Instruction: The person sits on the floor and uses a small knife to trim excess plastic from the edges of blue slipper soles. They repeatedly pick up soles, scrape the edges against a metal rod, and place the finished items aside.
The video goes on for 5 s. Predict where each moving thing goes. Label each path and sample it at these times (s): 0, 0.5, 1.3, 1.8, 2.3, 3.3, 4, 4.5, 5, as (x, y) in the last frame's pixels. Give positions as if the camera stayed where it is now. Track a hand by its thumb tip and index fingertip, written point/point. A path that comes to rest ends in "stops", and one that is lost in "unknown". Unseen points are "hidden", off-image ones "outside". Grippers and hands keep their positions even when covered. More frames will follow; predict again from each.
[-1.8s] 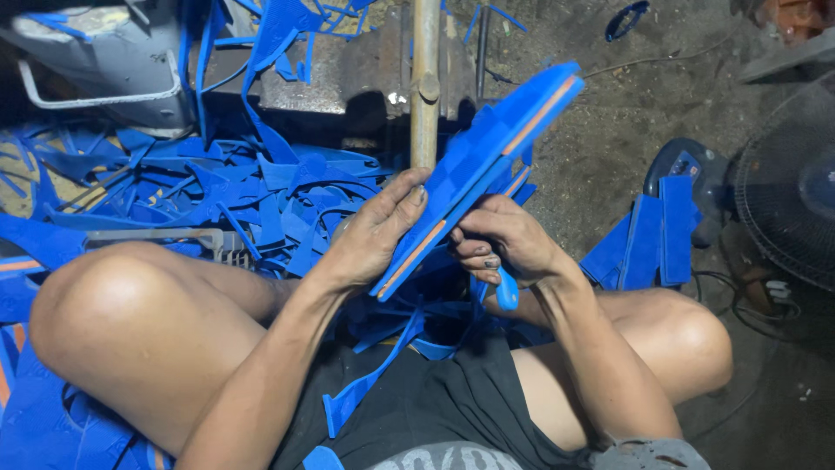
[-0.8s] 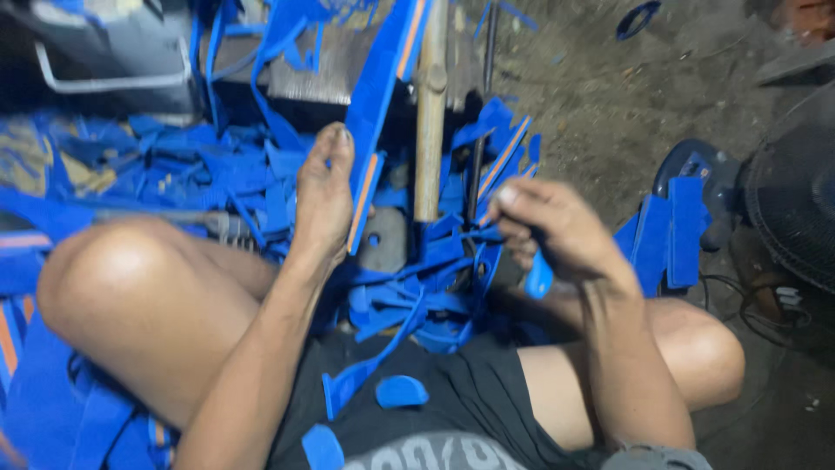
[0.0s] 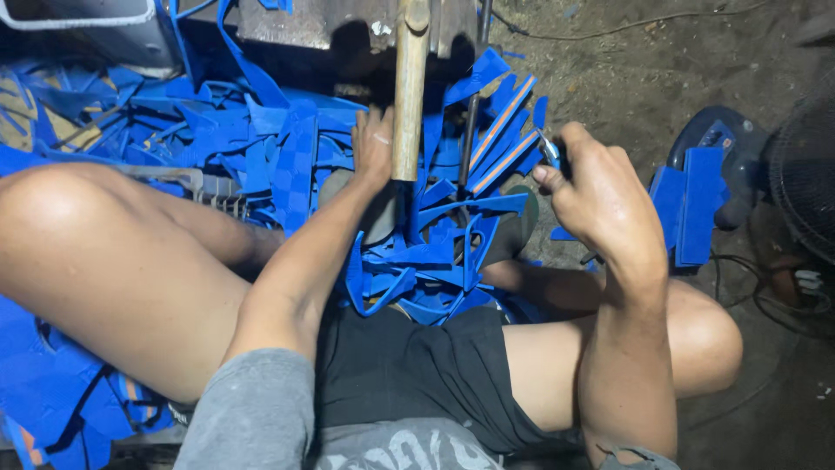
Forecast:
small blue-handled knife: (551, 153) (539, 142) hidden hidden hidden (433, 158) (426, 162) (438, 156) (440, 156)
gray grinding disc: (363, 209) (363, 209) (363, 209) (364, 207) (365, 219) (392, 114) stops
left hand: (403, 117)/(404, 93) (400, 134)/(402, 119) (379, 192)/(400, 182) (372, 215)/(344, 144) (347, 217)/(364, 175) (322, 63)/(323, 37) stops
right hand: (538, 163)/(560, 147) (518, 158)/(537, 135) (433, 229)/(442, 228) (423, 230)/(425, 223) (462, 221)/(459, 209) (421, 193)/(395, 150) (417, 192)/(395, 154) (420, 195)/(398, 163) (424, 190)/(401, 164)

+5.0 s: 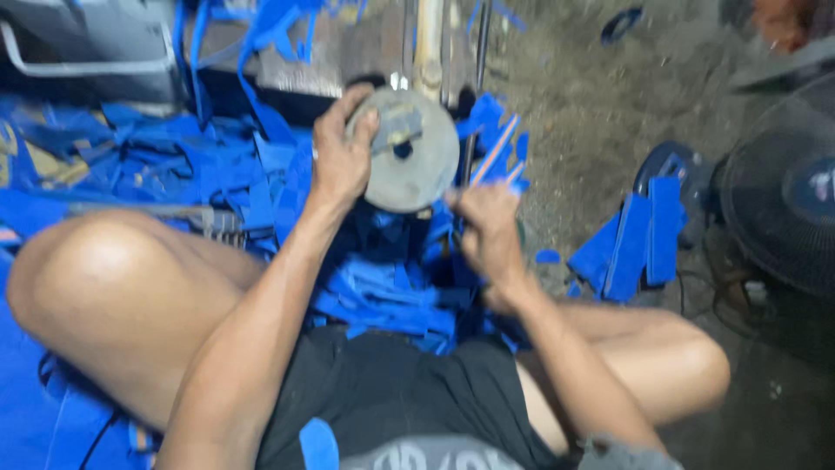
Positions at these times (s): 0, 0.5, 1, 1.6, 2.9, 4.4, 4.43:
small blue-handled knife: (483, 193) (484, 188) (487, 188) (464, 211) (454, 230) (501, 228) (507, 219)
small gray sandpaper piece: (395, 128) (396, 125) (398, 125) (397, 127) (401, 129) (456, 166) (458, 167)
left hand: (374, 113)/(369, 88) (373, 112)/(369, 88) (375, 113)/(370, 90) (373, 120)/(366, 99) (375, 121)/(365, 97) (449, 167)/(439, 136) (451, 168)/(438, 135)
right hand: (467, 224)/(448, 201) (465, 225)/(445, 203) (471, 213)/(459, 192) (464, 190)/(468, 191) (459, 199)/(466, 203) (493, 201)/(490, 192) (497, 195)/(494, 184)

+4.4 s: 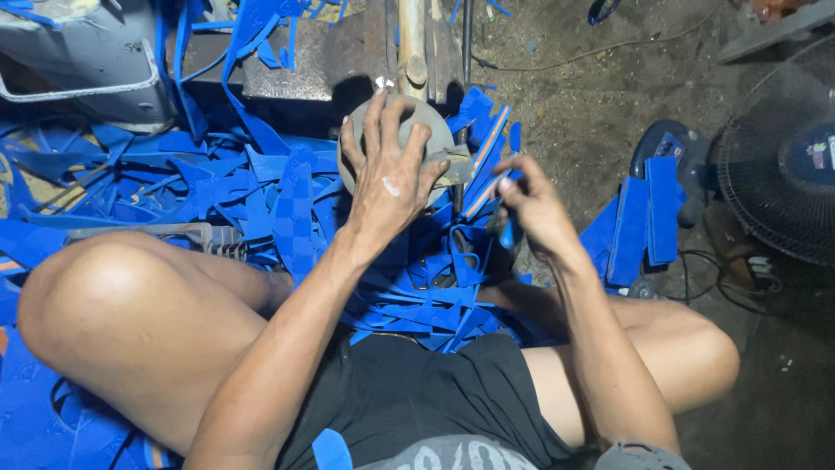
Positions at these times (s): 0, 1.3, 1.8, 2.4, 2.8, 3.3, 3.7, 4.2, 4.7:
small blue-handled knife: (505, 211) (470, 205) (462, 242) (464, 232) (485, 191) (486, 191) (489, 189) (493, 183) (492, 176)
gray grinding disc: (395, 151) (403, 169) (403, 166) (402, 166) (404, 169) stops
small gray sandpaper piece: (451, 164) (444, 174) (441, 179) (441, 177) (442, 181) stops
left hand: (445, 166)/(429, 134) (435, 201)/(380, 118) (431, 202)/(382, 108) (431, 197)/(382, 106) (430, 197)/(382, 108) (430, 198)/(383, 109) (431, 194)/(387, 106) stops
right hand: (494, 188)/(490, 178) (457, 215)/(450, 193) (460, 252)/(466, 228) (470, 235)/(465, 221) (480, 223)/(458, 197) (485, 228)/(456, 200) (484, 230)/(460, 199) (491, 230)/(464, 196) (483, 221)/(459, 197)

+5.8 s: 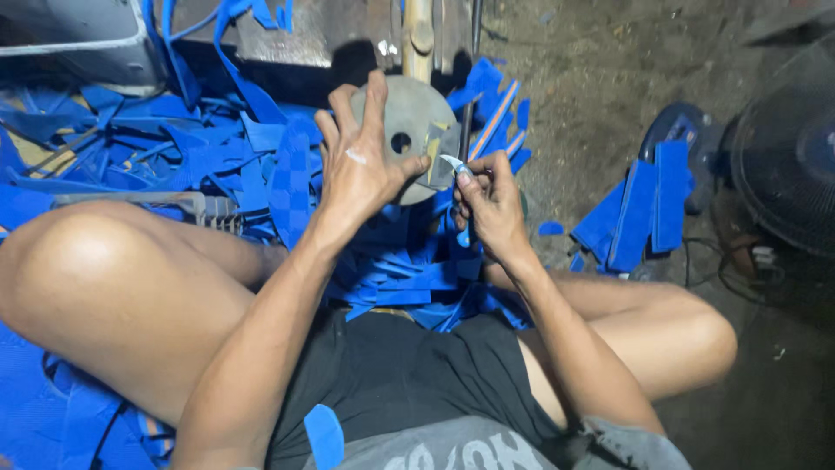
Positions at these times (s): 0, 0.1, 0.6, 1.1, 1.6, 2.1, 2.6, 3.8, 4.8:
small blue-handled knife: (463, 193) (462, 206) (459, 202) (470, 154) (458, 82) (451, 81) (459, 50) (468, 71) (491, 100)
gray grinding disc: (401, 141) (401, 140) (399, 141) (400, 114) (384, 38) (378, 31) stops
small gray sandpaper piece: (440, 155) (439, 155) (437, 157) (440, 131) (426, 51) (421, 45) stops
left hand: (424, 162)/(375, 64) (422, 172)/(376, 72) (424, 171)/(375, 70) (420, 137)/(349, 29) (408, 63)/outside (401, 59)/outside (400, 62)/outside (401, 56)/outside (395, 65)/outside
right hand: (460, 180)/(467, 178) (459, 182)/(465, 181) (458, 180)/(465, 181) (468, 143)/(477, 140) (453, 67)/(463, 69) (447, 70)/(458, 77) (456, 90)/(444, 59) (457, 110)/(429, 80) (495, 95)/(495, 84)

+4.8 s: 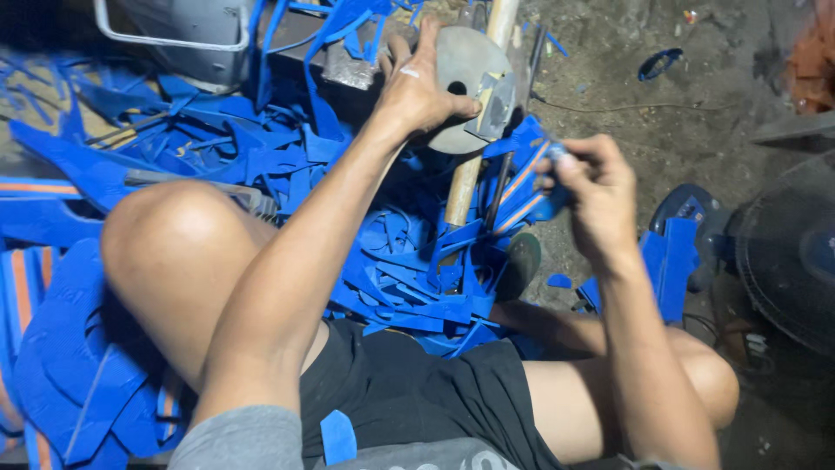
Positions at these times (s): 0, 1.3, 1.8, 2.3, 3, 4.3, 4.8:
small blue-handled knife: (556, 163) (681, 226) (678, 211) (660, 210) (654, 214) (647, 183) (577, 189)
blue foam sole piece with orange stripe: (389, 211) (389, 211) (389, 211) (389, 211) (374, 209) (585, 103) (533, 109)
gray grinding disc: (457, 90) (387, 194) stops
small gray sandpaper piece: (492, 106) (426, 227) (426, 227) (426, 227) (426, 227) hidden hidden
wooden-handled hammer: (483, 91) (483, 91) (483, 91) (486, 117) (503, 68) stops
left hand: (468, 117)/(431, 24) (391, 188)/(368, 158) (410, 200)/(388, 176) (491, 162)/(490, 183) (379, 225)/(323, 199) (465, 132)/(506, 143) (461, 134)/(471, 134)
right hand: (561, 159)/(562, 151) (682, 214)/(689, 206) (683, 194)/(687, 191) (662, 200)/(666, 193) (653, 197)/(657, 191) (632, 166)/(639, 162) (577, 176)/(564, 178)

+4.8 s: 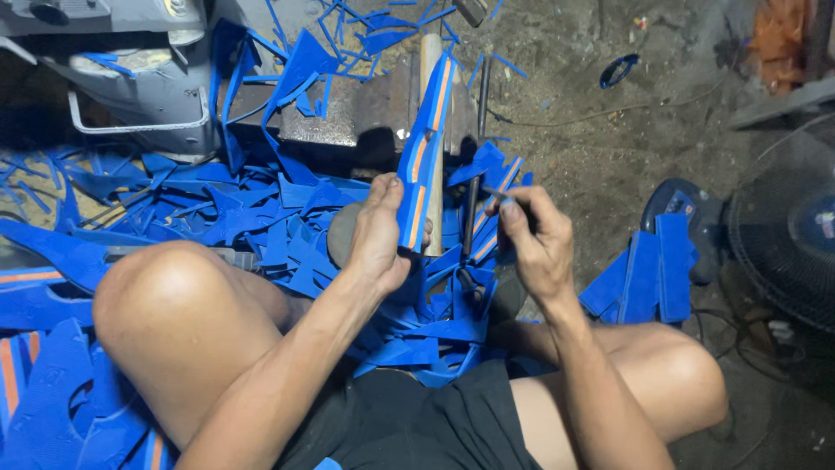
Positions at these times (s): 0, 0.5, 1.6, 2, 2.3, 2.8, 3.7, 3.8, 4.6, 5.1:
small blue-handled knife: (506, 215) (476, 161) (453, 158) (455, 158) (467, 187) (472, 251) (508, 290) (508, 290) (516, 228) (482, 234)
blue foam sole piece with orange stripe: (425, 154) (421, 140) (392, 108) (392, 100) (420, 113) (455, 123) (522, 153) (527, 159) (478, 208) (489, 219)
left hand: (396, 178)/(407, 176) (397, 182)/(408, 185) (392, 174)/(408, 184) (395, 170)/(415, 180) (410, 175)/(429, 187) (420, 177)/(444, 182) (439, 194)/(456, 189) (443, 199)/(459, 190) (437, 166)/(453, 165) (441, 178)/(455, 179)
right hand: (502, 203)/(494, 206) (468, 155)/(468, 150) (447, 149)/(445, 156) (449, 150)/(437, 154) (462, 162)/(451, 158) (465, 192)/(450, 201) (467, 236)/(471, 256) (467, 238)/(469, 260) (486, 238)/(477, 212) (482, 229)/(481, 211)

